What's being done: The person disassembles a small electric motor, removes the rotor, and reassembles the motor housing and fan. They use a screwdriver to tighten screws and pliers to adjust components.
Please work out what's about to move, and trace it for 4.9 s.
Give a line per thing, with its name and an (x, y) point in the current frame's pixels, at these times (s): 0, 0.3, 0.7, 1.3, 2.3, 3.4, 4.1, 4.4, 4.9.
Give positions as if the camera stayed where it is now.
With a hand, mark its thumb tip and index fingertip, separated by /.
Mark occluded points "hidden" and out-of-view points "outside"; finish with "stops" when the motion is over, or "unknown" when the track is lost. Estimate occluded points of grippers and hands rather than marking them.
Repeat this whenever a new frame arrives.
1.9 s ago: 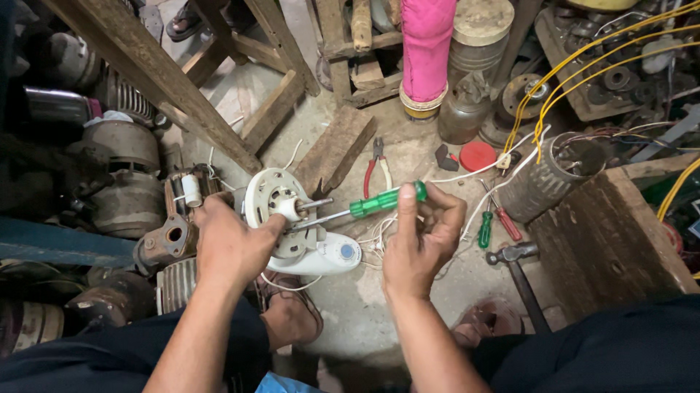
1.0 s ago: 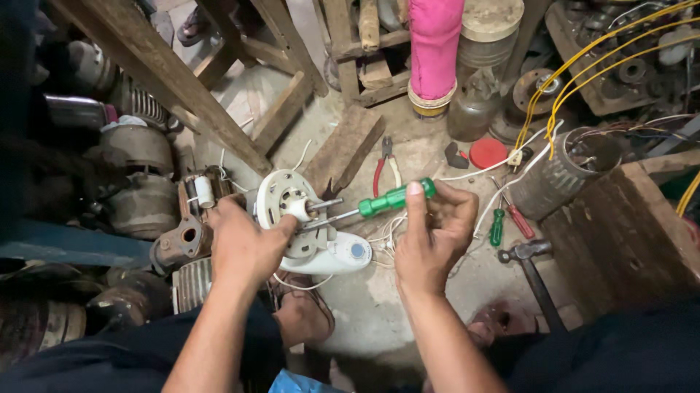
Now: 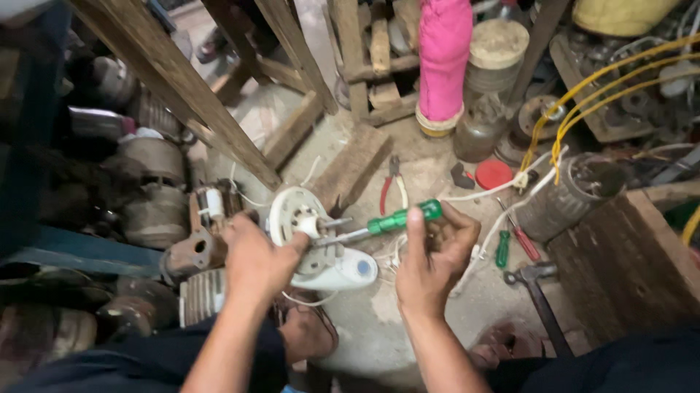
white fan motor assembly: (304, 235) (303, 237) (308, 243) (310, 246) (319, 254) (315, 252) (313, 250) stops
long green-handled screwdriver: (385, 224) (386, 233) (388, 237) (383, 243) (413, 229) (410, 230) (410, 219) (411, 223) (403, 219)
left hand: (306, 239)/(248, 222) (305, 239)/(248, 223) (307, 245)/(252, 229) (307, 249)/(252, 229) (318, 266)/(264, 233) (321, 262)/(267, 230) (322, 265)/(268, 233) (324, 265)/(270, 219) (319, 261)/(265, 219)
right hand: (415, 220)/(444, 214) (400, 227)/(445, 216) (381, 240)/(444, 220) (376, 245)/(444, 221) (421, 235)/(481, 219) (419, 229)/(476, 215) (448, 218)/(480, 209) (449, 220)/(474, 216) (446, 215)/(468, 210)

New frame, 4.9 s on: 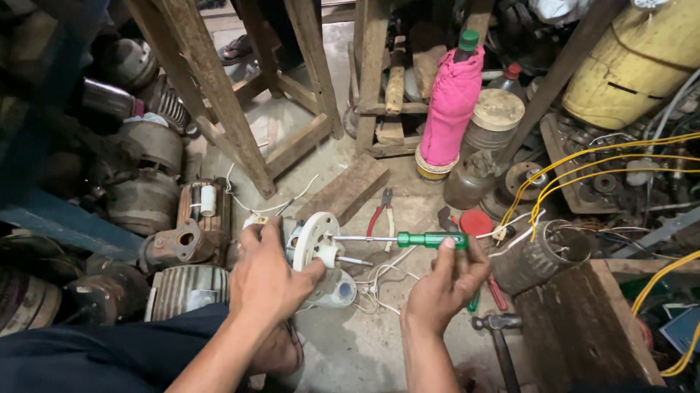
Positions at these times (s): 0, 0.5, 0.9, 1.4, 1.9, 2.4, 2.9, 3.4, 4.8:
right hand: (447, 242)/(467, 242) (454, 240)/(465, 242) (453, 241)/(465, 242) (455, 242)/(466, 242) (453, 242)/(465, 245) (453, 243)/(467, 245) (452, 238)/(468, 244) (445, 238)/(468, 243) (429, 238)/(469, 236)

